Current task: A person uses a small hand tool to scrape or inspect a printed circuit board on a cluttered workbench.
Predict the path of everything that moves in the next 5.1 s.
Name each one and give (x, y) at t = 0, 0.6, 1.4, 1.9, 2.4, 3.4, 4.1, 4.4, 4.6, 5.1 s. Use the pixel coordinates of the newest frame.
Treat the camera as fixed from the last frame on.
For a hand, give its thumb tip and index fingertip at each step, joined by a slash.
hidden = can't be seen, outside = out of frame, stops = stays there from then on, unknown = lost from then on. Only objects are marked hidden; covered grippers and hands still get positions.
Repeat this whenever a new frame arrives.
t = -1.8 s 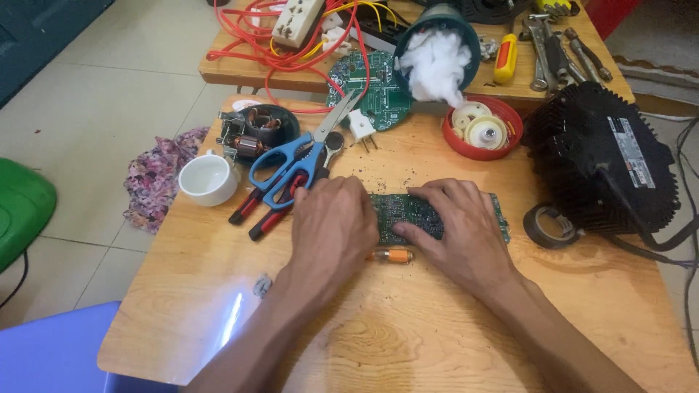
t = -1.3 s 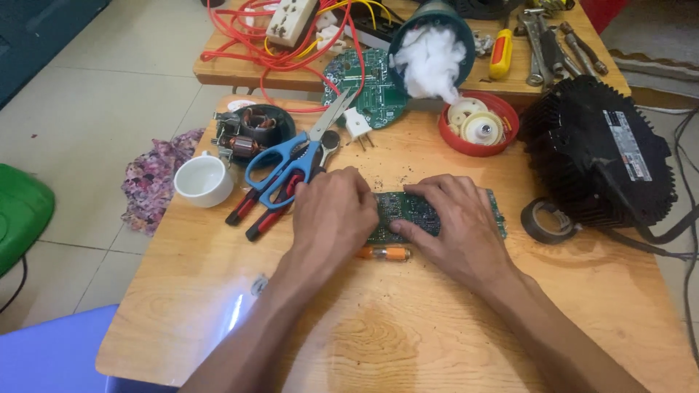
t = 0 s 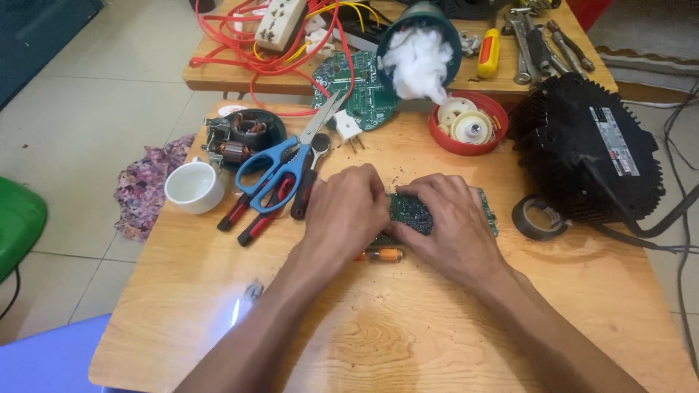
long rectangular green circuit board: (408, 215) (409, 217) (410, 217) (410, 216) (410, 216) (407, 218) (407, 219) (409, 219) (405, 219) (381, 223)
orange tester screwdriver: (368, 255) (368, 255) (368, 255) (368, 255) (368, 255) (368, 255) (376, 262) (367, 273) (374, 266) (374, 266)
left hand: (378, 196)/(379, 201) (374, 195)/(381, 191) (370, 204)/(368, 205) (380, 219)/(379, 209) (369, 216)/(372, 213) (377, 206)/(374, 203) (375, 210)/(375, 212) (369, 190)/(369, 192) (390, 212)/(388, 213) (338, 210)/(331, 191)
right hand: (388, 226)/(399, 191) (387, 225)/(399, 193) (390, 228)/(401, 194) (389, 228)/(399, 194) (388, 229)/(401, 193) (385, 228)/(400, 195) (385, 230)/(398, 197) (399, 216)/(405, 185) (386, 220)/(381, 199) (395, 208)/(392, 198)

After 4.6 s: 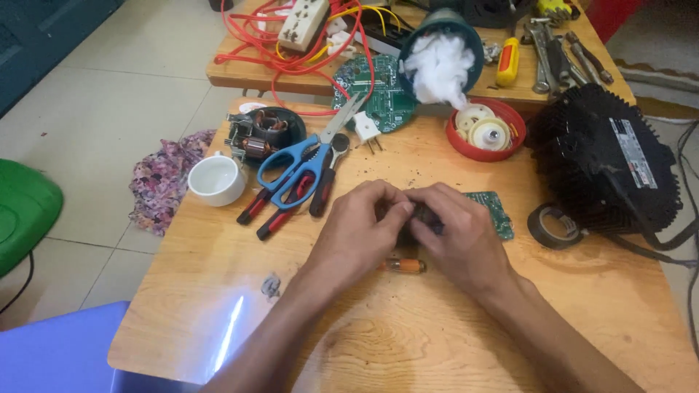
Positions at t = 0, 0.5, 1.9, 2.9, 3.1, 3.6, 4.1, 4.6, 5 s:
long rectangular green circuit board: (423, 219) (400, 222) (403, 227) (408, 226) stops
left hand: (410, 211)/(407, 213) (357, 208)/(350, 189) (381, 235)/(359, 204) (387, 235)/(361, 204) (384, 235)/(361, 204) stops
right hand: (403, 220)/(400, 199) (412, 208)/(410, 199) (383, 199)/(380, 200) (424, 203)/(422, 201) (383, 207)/(381, 206) (386, 201)/(382, 204) (382, 203)/(379, 202) (378, 203)/(373, 203) (386, 203)/(383, 204)

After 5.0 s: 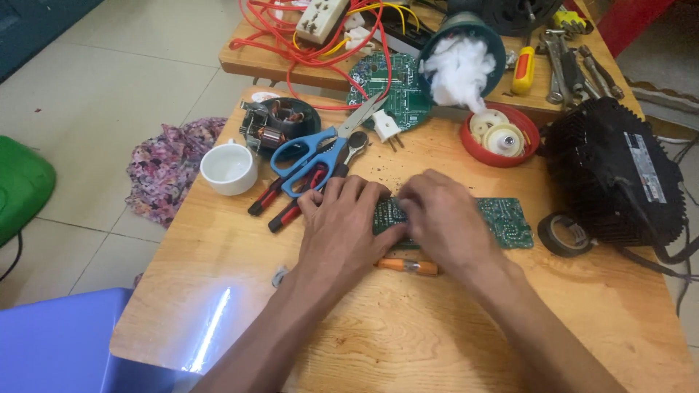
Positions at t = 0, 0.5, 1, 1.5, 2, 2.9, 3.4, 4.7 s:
long rectangular green circuit board: (431, 223) (436, 224) (434, 224) (446, 233) (443, 227) (444, 224) stops
left hand: (403, 230)/(384, 201) (407, 232)/(385, 201) (394, 230)/(380, 199) (409, 226)/(386, 197) (366, 200)/(380, 186) (411, 223)/(389, 185) stops
right hand: (406, 202)/(403, 203) (405, 205)/(401, 202) (392, 205)/(388, 204) (426, 208)/(420, 204) (408, 199)/(399, 193) (411, 194)/(412, 192) (411, 199)/(413, 196) (429, 200)/(433, 195)

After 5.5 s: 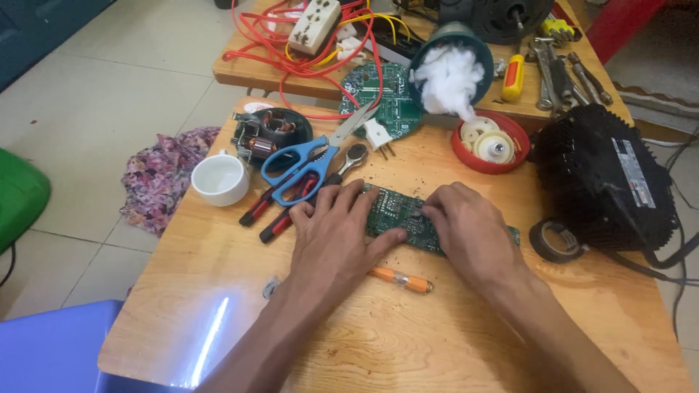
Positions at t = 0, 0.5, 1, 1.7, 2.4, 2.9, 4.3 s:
right hand: (428, 211)/(431, 208) (432, 210)/(434, 208) (437, 212)/(441, 209) (407, 199)/(409, 198) (419, 188)/(419, 187) (391, 194)/(394, 193) (390, 201)/(394, 202)

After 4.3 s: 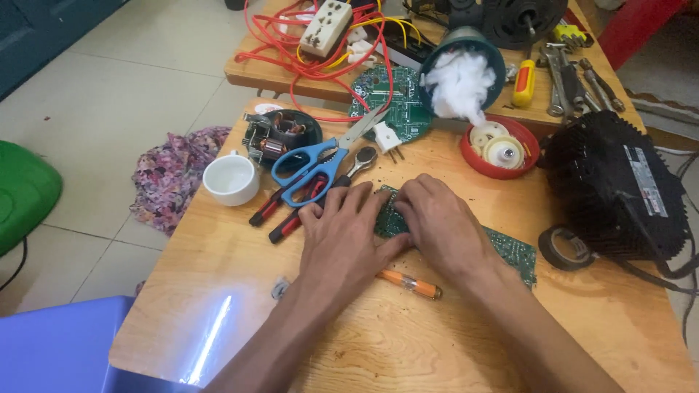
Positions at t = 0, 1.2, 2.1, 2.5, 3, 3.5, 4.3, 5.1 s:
left hand: (413, 239)/(387, 196) (420, 237)/(390, 199) (419, 240)/(389, 199) (419, 238)/(389, 199) (418, 238)/(388, 196) (419, 238)/(390, 198) (416, 236)/(389, 196) (405, 233)/(409, 205)
right hand: (399, 205)/(403, 205) (440, 208)/(444, 208) (433, 216)/(438, 213) (427, 217)/(432, 213) (441, 216)/(448, 214) (439, 218)/(445, 215) (420, 215)/(427, 215) (411, 218)/(410, 215)

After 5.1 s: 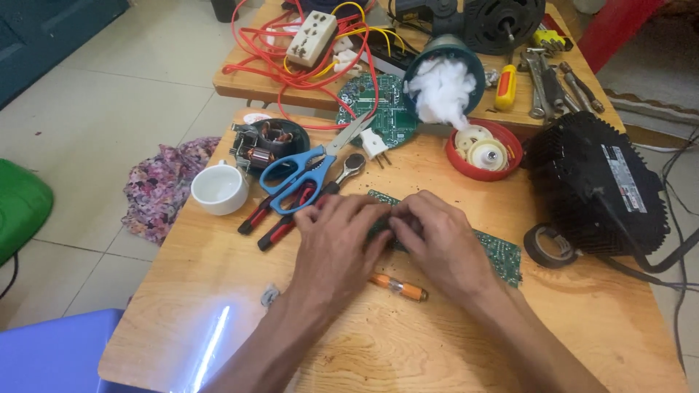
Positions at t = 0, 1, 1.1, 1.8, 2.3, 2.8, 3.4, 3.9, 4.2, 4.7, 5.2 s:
left hand: (389, 236)/(392, 209) (390, 229)/(376, 244) (388, 228)/(375, 242) (378, 233)/(379, 227) (380, 221)/(389, 207) (403, 225)/(400, 223) (427, 226)/(420, 221) (425, 233)/(419, 229) (417, 234)/(412, 229) (439, 251)/(430, 230) (399, 206)/(397, 201)
right hand: (395, 221)/(394, 218) (536, 211)/(582, 159) (536, 212)/(583, 159) (442, 231)/(441, 213) (400, 248)/(434, 207) (407, 245)/(441, 206) (412, 256)/(437, 209) (410, 255)/(438, 209) (412, 255)/(438, 209) (414, 258)/(436, 214) (410, 256)/(442, 208)

